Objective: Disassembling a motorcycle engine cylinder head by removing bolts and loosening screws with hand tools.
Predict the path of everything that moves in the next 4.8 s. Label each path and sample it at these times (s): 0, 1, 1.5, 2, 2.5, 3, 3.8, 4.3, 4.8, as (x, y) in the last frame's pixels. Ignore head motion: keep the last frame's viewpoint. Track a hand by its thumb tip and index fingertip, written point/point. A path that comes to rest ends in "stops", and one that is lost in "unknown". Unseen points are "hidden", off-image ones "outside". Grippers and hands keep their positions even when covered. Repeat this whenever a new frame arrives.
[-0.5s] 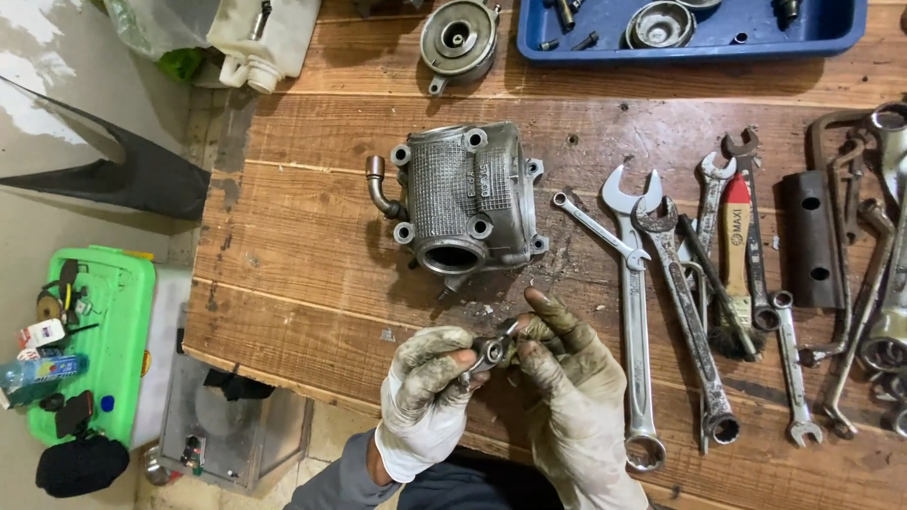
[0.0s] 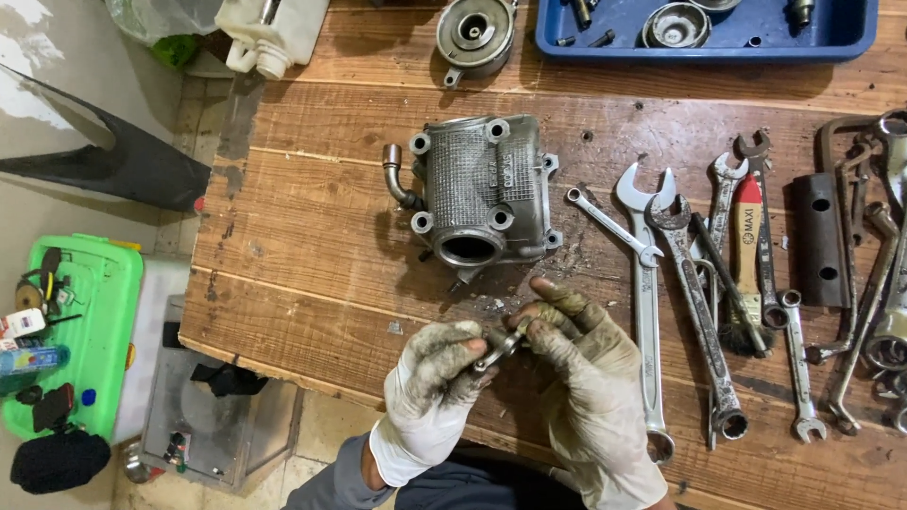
small metal rocker arm: (500, 350) (483, 338) (474, 337) (477, 331) (482, 314) (495, 326) (492, 324) (498, 330) (481, 322)
left hand: (486, 372)/(476, 346) (460, 378)/(458, 350) (454, 360)/(441, 333) (463, 344)/(462, 319) (479, 341)/(474, 314) (492, 350)/(484, 322) (495, 345)/(496, 315) (498, 351)/(500, 328) (479, 340)/(475, 312)
right hand: (534, 331)/(538, 280) (513, 322)/(522, 276) (500, 333)/(522, 279) (519, 319)/(523, 276) (542, 330)/(542, 283) (522, 344)/(508, 312) (516, 354)/(503, 324) (528, 360)/(529, 330) (536, 365)/(484, 340)

